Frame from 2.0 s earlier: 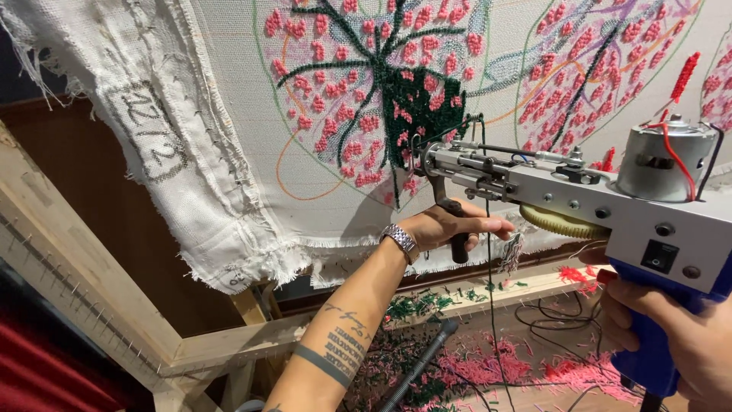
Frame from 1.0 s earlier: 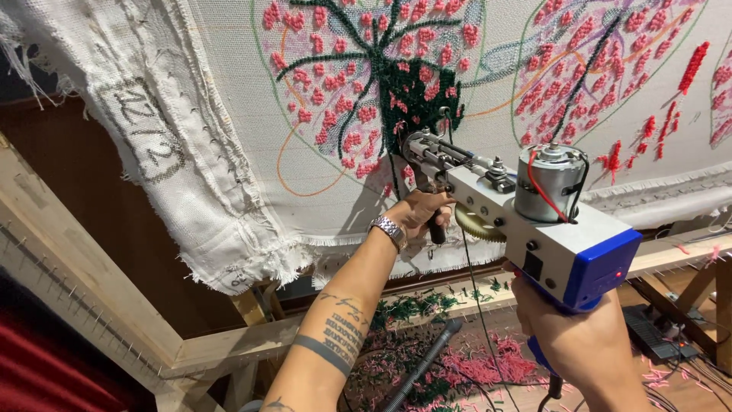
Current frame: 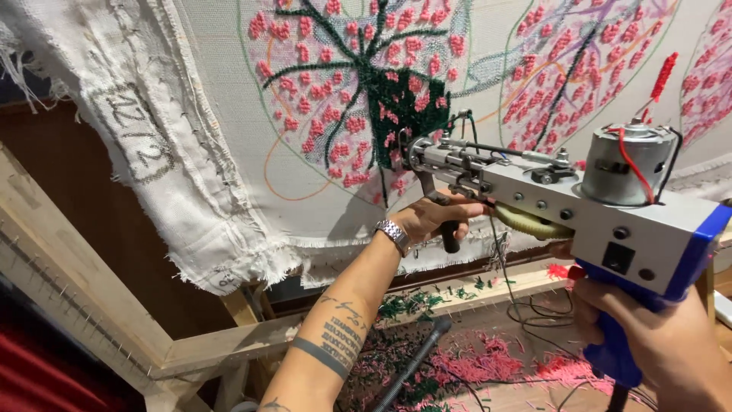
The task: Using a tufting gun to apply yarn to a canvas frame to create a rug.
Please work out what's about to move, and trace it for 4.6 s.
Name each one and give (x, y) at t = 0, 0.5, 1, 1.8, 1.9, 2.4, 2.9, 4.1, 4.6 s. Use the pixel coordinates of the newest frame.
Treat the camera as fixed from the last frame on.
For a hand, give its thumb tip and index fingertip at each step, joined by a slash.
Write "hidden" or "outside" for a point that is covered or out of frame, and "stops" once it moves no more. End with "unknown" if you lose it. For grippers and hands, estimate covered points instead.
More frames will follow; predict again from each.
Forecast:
silver and blue tufting gun: (566, 206) (600, 201) (566, 214) (470, 210) (471, 207) (455, 213) (456, 213) (461, 210) (463, 212)
dark green yarn strand: (501, 263) (521, 255) (508, 277) (432, 291) (438, 291) (437, 293) (441, 294) (445, 294) (448, 294)
left hand: (479, 210)/(490, 210) (494, 211)/(509, 208) (482, 227)/(491, 228) (397, 260)/(412, 265) (404, 264)/(417, 266) (407, 253)/(415, 251) (410, 256)/(424, 255) (411, 257)/(425, 256) (415, 259)/(427, 255)
right hand: (584, 285)/(589, 272) (625, 282)/(603, 258) (611, 293)/(596, 276) (482, 165)/(534, 91) (442, 130)/(470, 93) (413, 137)/(428, 133) (416, 142)/(427, 139) (418, 135)/(432, 134) (413, 139)/(428, 139)

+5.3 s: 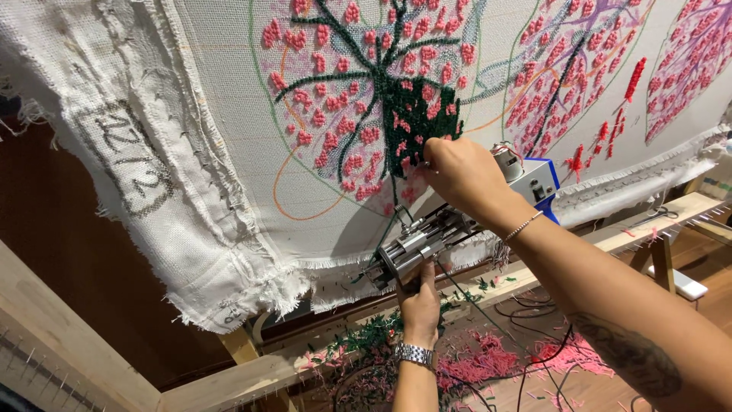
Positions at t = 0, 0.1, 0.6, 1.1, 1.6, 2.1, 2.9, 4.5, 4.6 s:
silver and blue tufting gun: (463, 222) (463, 223) (493, 209) (512, 210) (517, 221) (540, 208) (466, 167) (452, 201) (451, 206)
dark green yarn strand: (467, 298) (468, 297) (473, 298) (478, 318) (497, 313) (491, 307) (467, 330) (653, 130) (634, 159)
left hand: (428, 260)/(438, 255) (429, 260)/(442, 256) (432, 263)/(441, 273) (466, 270)/(471, 268) (477, 259)/(485, 261) (466, 259)/(473, 258) (412, 247)/(426, 235) (382, 257)/(397, 254) (383, 258)/(399, 257)
right hand: (422, 178)/(435, 166) (430, 173)/(432, 170) (521, 137)/(522, 128) (554, 140)/(580, 112) (429, 187)/(431, 181) (620, 140)/(618, 150) (497, 394)/(483, 366) outside (710, 20)/(701, 21)

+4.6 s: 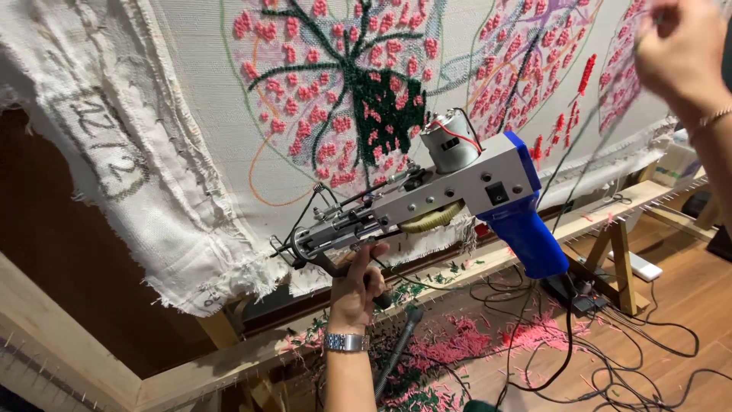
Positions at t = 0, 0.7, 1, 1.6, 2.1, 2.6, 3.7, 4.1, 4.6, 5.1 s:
silver and blue tufting gun: (427, 199) (466, 214) (493, 219) (518, 215) (531, 211) (490, 211) (485, 230) (478, 230) (478, 222) (480, 221)
dark green yarn strand: (595, 154) (416, 309) (412, 303) (438, 303) (448, 298) (444, 304) (404, 214) (402, 220) stops
left hand: (362, 251)/(378, 249) (383, 253)/(394, 256) (411, 255)/(423, 254) (448, 260)/(454, 259) (451, 245)/(456, 244) (445, 248)/(447, 243) (438, 249)/(439, 248) (436, 250)/(433, 255) (434, 249)/(436, 249) (435, 249)/(436, 249)
right hand: (656, 26)/(649, 27) (544, 247)/(510, 251) (544, 248)/(528, 259) (565, 240)/(552, 252) (587, 233)/(552, 237) (445, 214)/(437, 187) (423, 222)/(402, 209) (407, 223)/(405, 220) (392, 227)/(382, 230) (403, 221)/(384, 210)

